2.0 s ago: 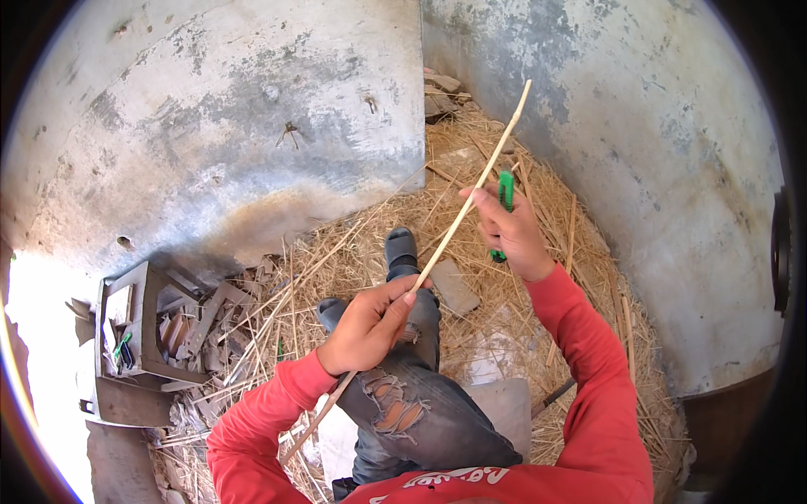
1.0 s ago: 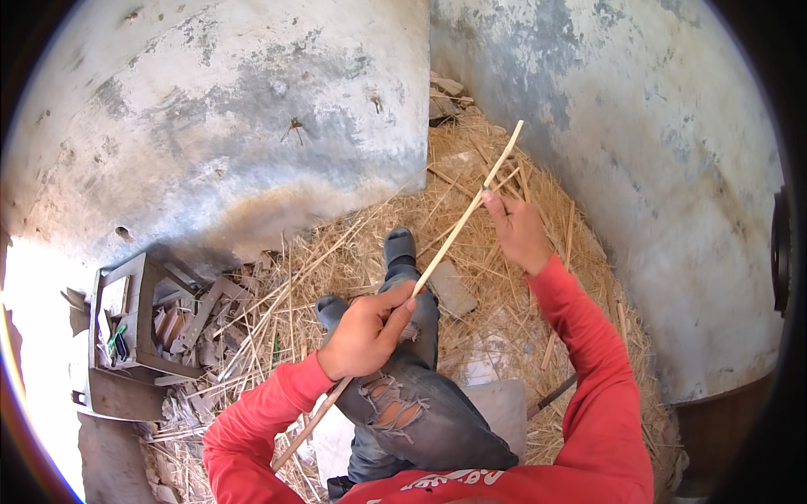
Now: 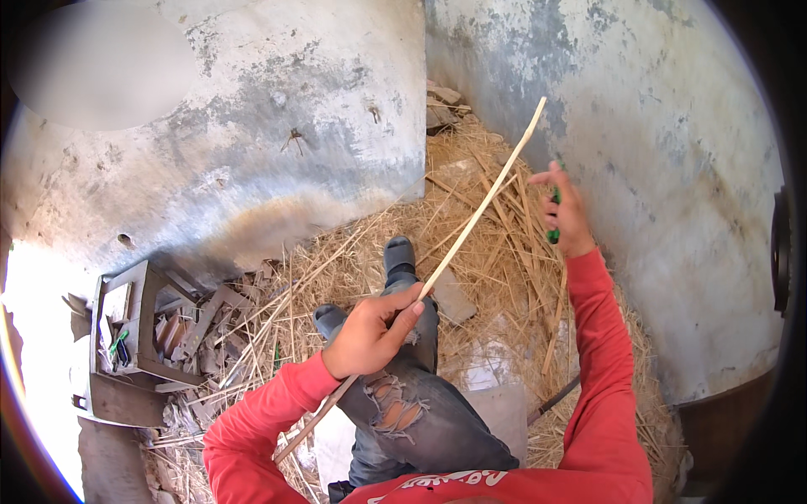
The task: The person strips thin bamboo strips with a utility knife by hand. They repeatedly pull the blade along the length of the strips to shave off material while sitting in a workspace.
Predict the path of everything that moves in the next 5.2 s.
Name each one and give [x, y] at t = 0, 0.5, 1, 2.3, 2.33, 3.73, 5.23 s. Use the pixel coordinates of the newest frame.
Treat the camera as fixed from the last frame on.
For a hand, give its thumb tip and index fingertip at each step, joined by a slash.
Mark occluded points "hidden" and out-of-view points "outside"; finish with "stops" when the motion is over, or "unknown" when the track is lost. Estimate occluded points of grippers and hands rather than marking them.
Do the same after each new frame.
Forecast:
long thin bamboo strip: [427, 287] [460, 266] [436, 241] [441, 221] [441, 220] [450, 210] [442, 213]
green utility knife: [554, 215] [571, 190] [531, 188] hidden hidden [455, 234] [420, 263]
left hand: [418, 308]/[428, 288] [363, 360]/[377, 334] [333, 344]/[335, 336] [353, 313]/[351, 303] [354, 313]/[352, 302] [368, 293]/[369, 278] [375, 295]/[383, 283]
right hand: [556, 166]/[534, 189] [563, 160]/[554, 167] [522, 187]/[510, 200] [468, 211]/[461, 239] [483, 200]/[473, 229] [422, 238]/[425, 245] [431, 246]/[437, 236]

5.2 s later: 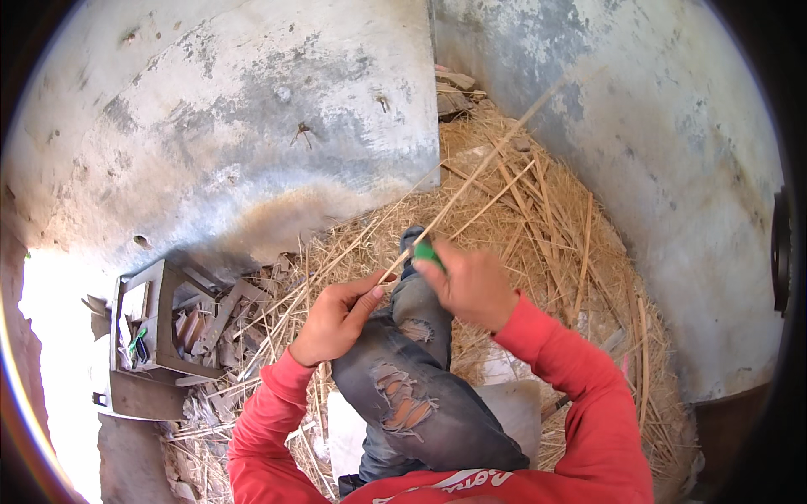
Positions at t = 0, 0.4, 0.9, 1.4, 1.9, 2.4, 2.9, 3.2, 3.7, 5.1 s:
long thin bamboo strip: [450, 204] [448, 207] [424, 221] [440, 225] [440, 198] [442, 192] [445, 185] [445, 179] [447, 185] [446, 197]
green utility knife: [429, 257] [443, 230] [529, 183] [503, 206] [472, 233] [436, 263] [419, 243] [422, 240] [428, 234] [439, 274]
left hand: [381, 291]/[391, 278] [368, 300]/[380, 291] [323, 328]/[337, 319] [349, 327]/[360, 317] [356, 307]/[366, 298] [365, 294]/[375, 286] [368, 289]/[379, 279] [369, 285]/[380, 275] [376, 283]/[388, 274] [379, 285]/[389, 277]
right hand: [439, 240]/[447, 228] [445, 234]/[454, 216] [535, 169]/[515, 180] [471, 199]/[471, 199] [451, 195]/[452, 217] [419, 230]/[439, 268] [419, 235]/[436, 269] [427, 220]/[443, 259] [430, 223]/[448, 263] [424, 234]/[440, 276]

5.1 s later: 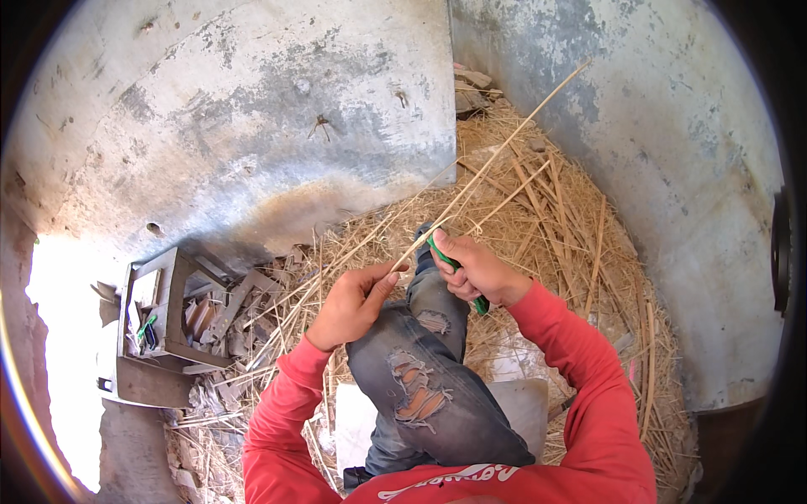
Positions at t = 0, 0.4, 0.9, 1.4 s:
long thin bamboo strip: [463, 193] [462, 190] [469, 193] [458, 171]
green utility knife: [454, 268] [433, 243] [460, 270] [482, 204]
left hand: [395, 277]/[405, 270] [396, 274]/[405, 265] [397, 275]/[405, 266] [390, 257]/[387, 237]
right hand: [441, 228]/[455, 271] [433, 235]/[446, 261] [447, 227]/[461, 269] [456, 219]/[452, 193]

